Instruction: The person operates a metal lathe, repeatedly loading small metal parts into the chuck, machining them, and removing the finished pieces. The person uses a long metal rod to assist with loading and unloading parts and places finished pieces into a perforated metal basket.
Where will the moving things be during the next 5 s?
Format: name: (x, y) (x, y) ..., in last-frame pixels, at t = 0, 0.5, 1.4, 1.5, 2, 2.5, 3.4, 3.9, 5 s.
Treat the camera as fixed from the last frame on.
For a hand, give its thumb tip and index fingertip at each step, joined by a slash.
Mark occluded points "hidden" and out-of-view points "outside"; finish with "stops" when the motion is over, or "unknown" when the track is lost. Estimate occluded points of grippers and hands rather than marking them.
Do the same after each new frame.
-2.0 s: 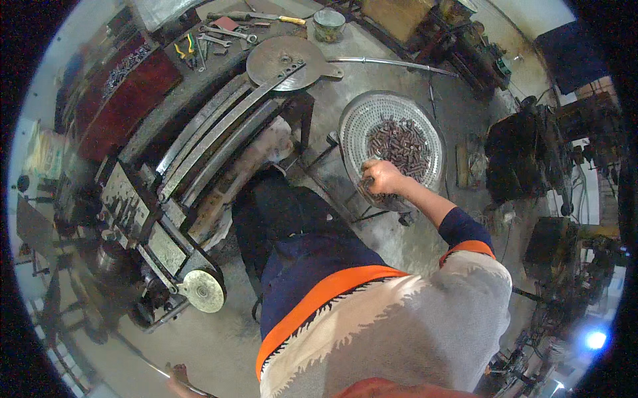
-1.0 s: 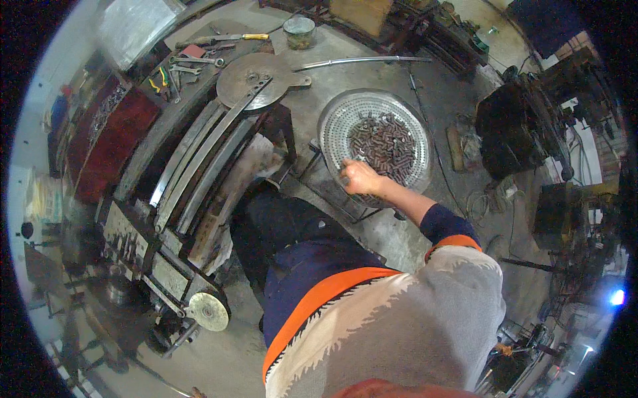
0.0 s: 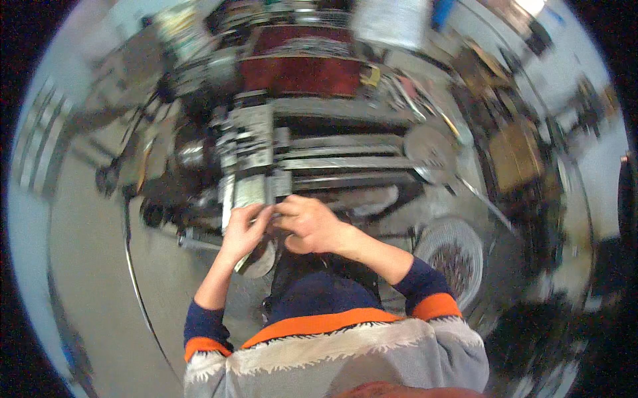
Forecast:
long steel clamping lever: (134, 279) (134, 279) (108, 288) (105, 285) (120, 293) (114, 279) stops
chrome feed lever with bright disc: (227, 219) (227, 219) (227, 219) (227, 219) (227, 219) (227, 219) (185, 245) (194, 246) (191, 285)
steel feed lever with large dark disc: (488, 204) (488, 204) (488, 204) (488, 204) (488, 204) (488, 204) (484, 211) (471, 228) (482, 211)
lathe carriage with tool blocks: (249, 144) (249, 144) (249, 144) (249, 144) (249, 144) (249, 144) (247, 143) (244, 146) (245, 159)
handful of small metal cylinders: (279, 224) (228, 161) hidden hidden hidden (390, 157) hidden hidden hidden
small cylindrical metal workpiece: hidden (219, 149) (227, 132) (227, 133) (225, 143) (222, 151) stops
left hand: (269, 209)/(268, 214) (158, 230)/(146, 221) (115, 305)/(113, 305) (113, 302)/(111, 303) (131, 312)/(127, 310) (189, 249)/(183, 248) (157, 221)/(160, 224) (162, 224)/(160, 226) (162, 293)/(158, 292)
right hand: (293, 239)/(276, 225) (236, 168)/(227, 158) (223, 143)/(221, 137) (226, 144)/(225, 138) (225, 152)/(220, 143) (388, 164)/(380, 151) (477, 209)/(483, 208) (468, 225)/(474, 224) (476, 205)/(484, 206)

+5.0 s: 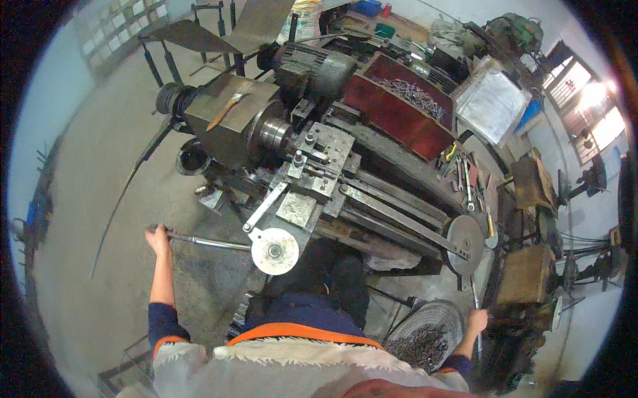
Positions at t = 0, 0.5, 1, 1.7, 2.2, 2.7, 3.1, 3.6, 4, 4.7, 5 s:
long steel clamping lever: (125, 191) (125, 191) (125, 191) (125, 191) (125, 191) (123, 182) (145, 216) (127, 222) (127, 222) (139, 217) (122, 194)
steel feed lever with large dark disc: (477, 316) (462, 328) (481, 317) (490, 310) stops
handful of small metal cylinders: hidden hidden hidden (444, 312) (461, 291) (321, 136) (313, 151) (299, 177) (301, 184) (301, 141) (306, 141)
small cylindrical metal workpiece: (300, 143) (300, 143) (300, 143) (300, 143) (300, 143) (298, 139) (296, 137) (281, 152) (286, 165) hidden hidden
left hand: (161, 227)/(157, 223) (161, 225)/(155, 220) (159, 228)/(155, 227) (201, 194)/(194, 192) (210, 198)/(207, 194) (131, 167)/(127, 162) (157, 228)/(144, 234) (271, 148)/(284, 156) (281, 169)/(283, 175) (149, 231)/(140, 226) (115, 213)/(114, 212)
right hand: (474, 309)/(479, 313) (462, 323)/(465, 327) (481, 308)/(483, 313) (443, 314)/(452, 308) (454, 295)/(459, 288) (323, 142)/(318, 130) (295, 140)/(301, 137) (289, 183)/(277, 163) (295, 191)/(286, 175) (302, 149)/(298, 141) (304, 150)/(302, 143)

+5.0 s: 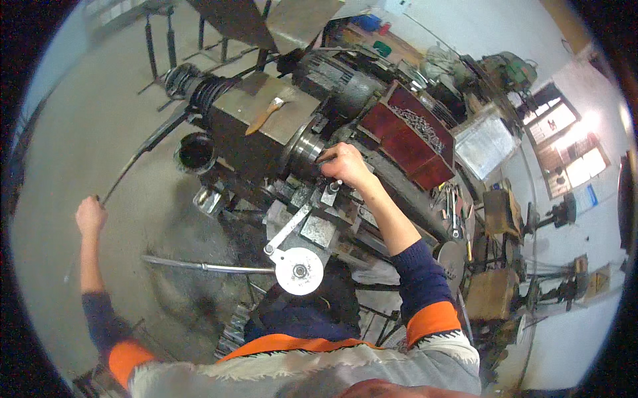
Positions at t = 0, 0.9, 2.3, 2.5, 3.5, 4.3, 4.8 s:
long steel clamping lever: (114, 188) (141, 169) stops
chrome feed lever with bright disc: (206, 267) (206, 267) (205, 249) (206, 249) (229, 215) (232, 210) (232, 210)
steel feed lever with large dark disc: (470, 321) (470, 321) (443, 331) (454, 326) (455, 325) (472, 314) (472, 314)
lathe carriage with tool blocks: (342, 194) (342, 194) (354, 188) (355, 187) (354, 173) stops
handful of small metal cylinders: (327, 159) (452, 264) hidden hidden hidden (422, 322) (444, 296)
left hand: (97, 206)/(96, 204) (192, 189)/(195, 187) (150, 207)/(149, 203) (154, 205)/(149, 202) (193, 156)/(186, 149) (194, 195)/(187, 191) (196, 204)/(192, 198)
right hand: (325, 168)/(322, 160) (447, 269)/(447, 259) (438, 325)/(442, 328) (450, 319)/(453, 323) (449, 318)/(454, 321) (419, 324)/(426, 320) (438, 301)/(441, 292)

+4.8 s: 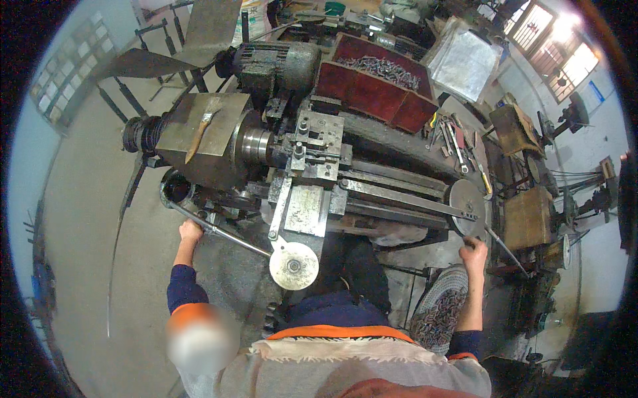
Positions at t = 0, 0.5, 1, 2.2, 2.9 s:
long steel clamping lever: (121, 221) (118, 227) (148, 255) (137, 278) (147, 250)
lathe carriage with tool blocks: (316, 149) (316, 149) (316, 149) (314, 136) (329, 150)
handful of small metal cylinders: (470, 243) (279, 148) hidden hidden hidden
left hand: (202, 227)/(197, 224) (116, 224)/(112, 217) (158, 268)/(147, 270) (150, 253)/(152, 261) (149, 265)/(151, 269)
right hand: (464, 249)/(466, 239) (288, 157)/(285, 144) (283, 158)/(285, 146) (493, 248)/(498, 234) (493, 241)/(501, 233)

